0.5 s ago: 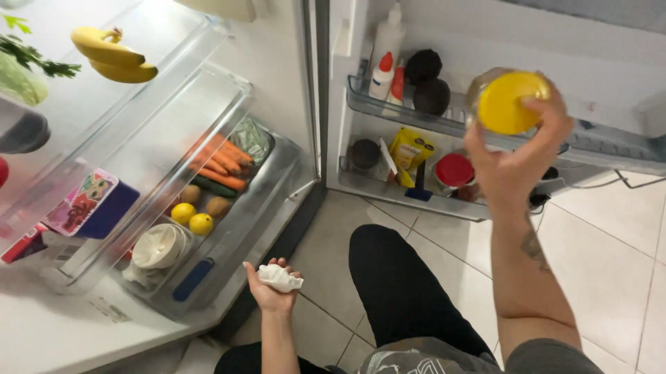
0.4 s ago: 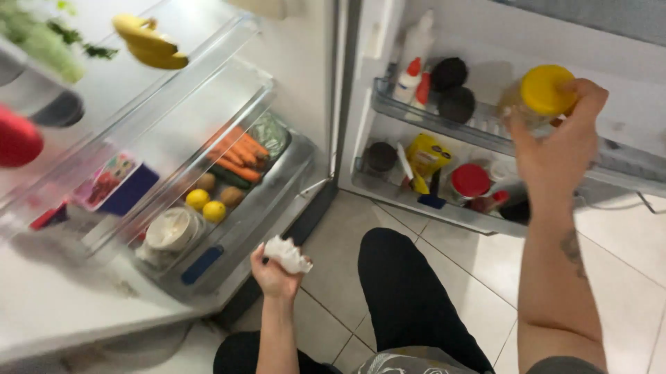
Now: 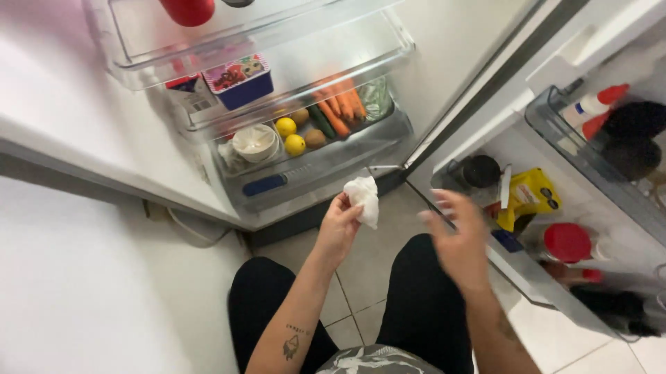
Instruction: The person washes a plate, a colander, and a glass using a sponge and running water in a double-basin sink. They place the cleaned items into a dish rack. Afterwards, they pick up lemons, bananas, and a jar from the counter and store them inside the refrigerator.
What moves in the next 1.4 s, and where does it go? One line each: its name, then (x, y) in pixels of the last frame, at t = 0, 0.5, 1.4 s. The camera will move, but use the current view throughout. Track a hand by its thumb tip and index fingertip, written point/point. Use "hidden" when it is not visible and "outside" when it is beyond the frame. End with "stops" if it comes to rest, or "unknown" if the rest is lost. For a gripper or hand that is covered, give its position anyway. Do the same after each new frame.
crumpled white paper towel: (363, 199) (420, 188) hidden
left hand: (361, 207)/(355, 189) (415, 205)/(404, 188) unknown

